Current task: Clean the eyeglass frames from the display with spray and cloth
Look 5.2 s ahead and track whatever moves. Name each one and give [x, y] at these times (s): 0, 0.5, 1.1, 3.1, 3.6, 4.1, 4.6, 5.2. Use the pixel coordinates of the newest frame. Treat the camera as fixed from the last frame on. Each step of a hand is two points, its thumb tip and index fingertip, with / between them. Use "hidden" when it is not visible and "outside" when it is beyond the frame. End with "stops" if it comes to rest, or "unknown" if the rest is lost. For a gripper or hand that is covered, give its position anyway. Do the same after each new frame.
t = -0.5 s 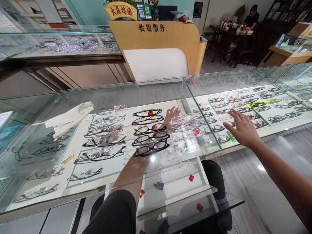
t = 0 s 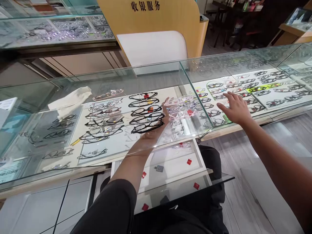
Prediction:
translucent pink eyeglasses: [179, 103] [179, 103] [181, 102] [178, 122] [179, 120] hidden hidden hidden
pink eyeglasses with red tag: [183, 114] [183, 114] [183, 114] [183, 114] [183, 114] [183, 114] [186, 114] [207, 166]

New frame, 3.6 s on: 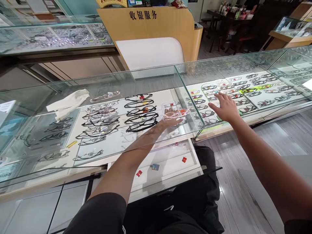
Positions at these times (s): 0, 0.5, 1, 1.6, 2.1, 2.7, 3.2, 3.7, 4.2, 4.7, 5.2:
pink eyeglasses with red tag: [176, 114] [176, 114] [179, 114] [199, 162] [181, 129] [180, 132] stops
two black eyeglass frames: [142, 123] [142, 123] [142, 123] [142, 123] [142, 123] [142, 123] [142, 123] [141, 123] [159, 176] [155, 137] [157, 134]

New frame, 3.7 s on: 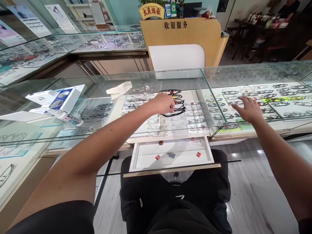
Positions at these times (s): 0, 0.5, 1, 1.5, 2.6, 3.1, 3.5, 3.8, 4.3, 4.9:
two black eyeglass frames: [173, 110] [187, 149] [176, 127] stops
left hand: [172, 112]/[172, 114] [184, 150]/[183, 153] [176, 131]/[175, 132] [178, 130]/[177, 131] [183, 129]/[180, 120] [183, 132]/[181, 122] [152, 141]/[149, 144] [111, 116]/[111, 121] [110, 114]/[109, 120] [109, 115]/[108, 121]
right hand: [233, 104]/[237, 98] [232, 104]/[238, 98] [232, 104]/[238, 97] [232, 104]/[237, 97] [232, 104]/[238, 97] [232, 104]/[238, 97] [232, 102]/[236, 98] [187, 96]/[186, 94] [170, 103]/[172, 102] [170, 103]/[174, 105]

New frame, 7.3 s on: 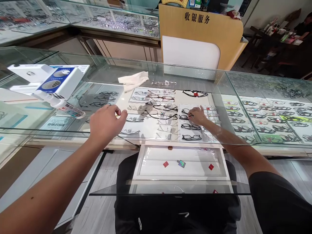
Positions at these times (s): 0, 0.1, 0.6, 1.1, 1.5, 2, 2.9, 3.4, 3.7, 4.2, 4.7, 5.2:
black eyeglasses with red tag: [195, 94] [195, 94] [195, 94] [195, 94] [195, 94] [195, 94] [195, 94] [195, 92] [185, 127] [190, 123] [190, 106] [189, 108]
right hand: [189, 117]/[189, 116] [188, 117]/[188, 115] [187, 115]/[187, 115] [191, 115]/[190, 114] [187, 122]/[186, 123] [189, 119]/[189, 115] [186, 128]/[186, 131] [194, 97]/[195, 97] [191, 149]/[183, 133] [184, 140]/[186, 128] [186, 109]/[187, 108] [186, 108]/[186, 110]

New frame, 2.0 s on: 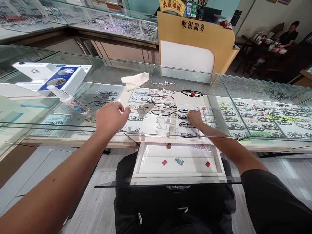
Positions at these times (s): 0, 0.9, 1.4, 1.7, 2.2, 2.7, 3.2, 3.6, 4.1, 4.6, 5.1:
black eyeglasses with red tag: [192, 94] [192, 94] [192, 92] [184, 120] [187, 121] [187, 106] [186, 108] stops
left hand: [127, 109]/[123, 114] [127, 109]/[123, 114] [127, 109]/[123, 114] [127, 109]/[124, 114] [127, 109]/[125, 114] [126, 109]/[123, 115] [127, 109]/[124, 115] [127, 109]/[124, 114] [134, 111]/[128, 101] [135, 112]/[128, 102] [159, 113]/[160, 110]
right hand: [186, 118]/[187, 114] [186, 120]/[185, 124] [191, 96]/[192, 96] [190, 136]/[183, 125] [182, 135]/[184, 125] [184, 108]/[185, 107] [183, 107]/[183, 109] [178, 113]/[178, 114] [167, 165]/[185, 166] unknown

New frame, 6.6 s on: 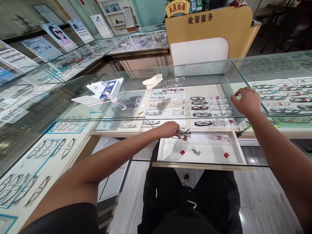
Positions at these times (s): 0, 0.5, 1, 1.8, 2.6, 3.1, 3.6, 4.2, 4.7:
two thin metal eyeglass frames: [181, 133] [173, 119] stops
thin reddish-framed eyeglasses: [172, 90] [172, 90] [172, 90] [172, 90] [172, 90] [170, 89] [150, 135] [171, 103] [166, 103]
left hand: [178, 136]/[178, 136] [173, 121]/[171, 122] [175, 123]/[171, 121] [178, 116]/[175, 115] [99, 101]/[103, 109] [104, 110]/[98, 111] [109, 107]/[93, 109] [108, 105]/[92, 109] [107, 105]/[92, 108]
right hand: [232, 96]/[234, 97] [230, 96]/[234, 97] [230, 96]/[234, 97] [230, 96]/[233, 96] [227, 94]/[227, 93] [171, 88]/[173, 92] [160, 131]/[163, 135] [174, 105]/[174, 105] unknown

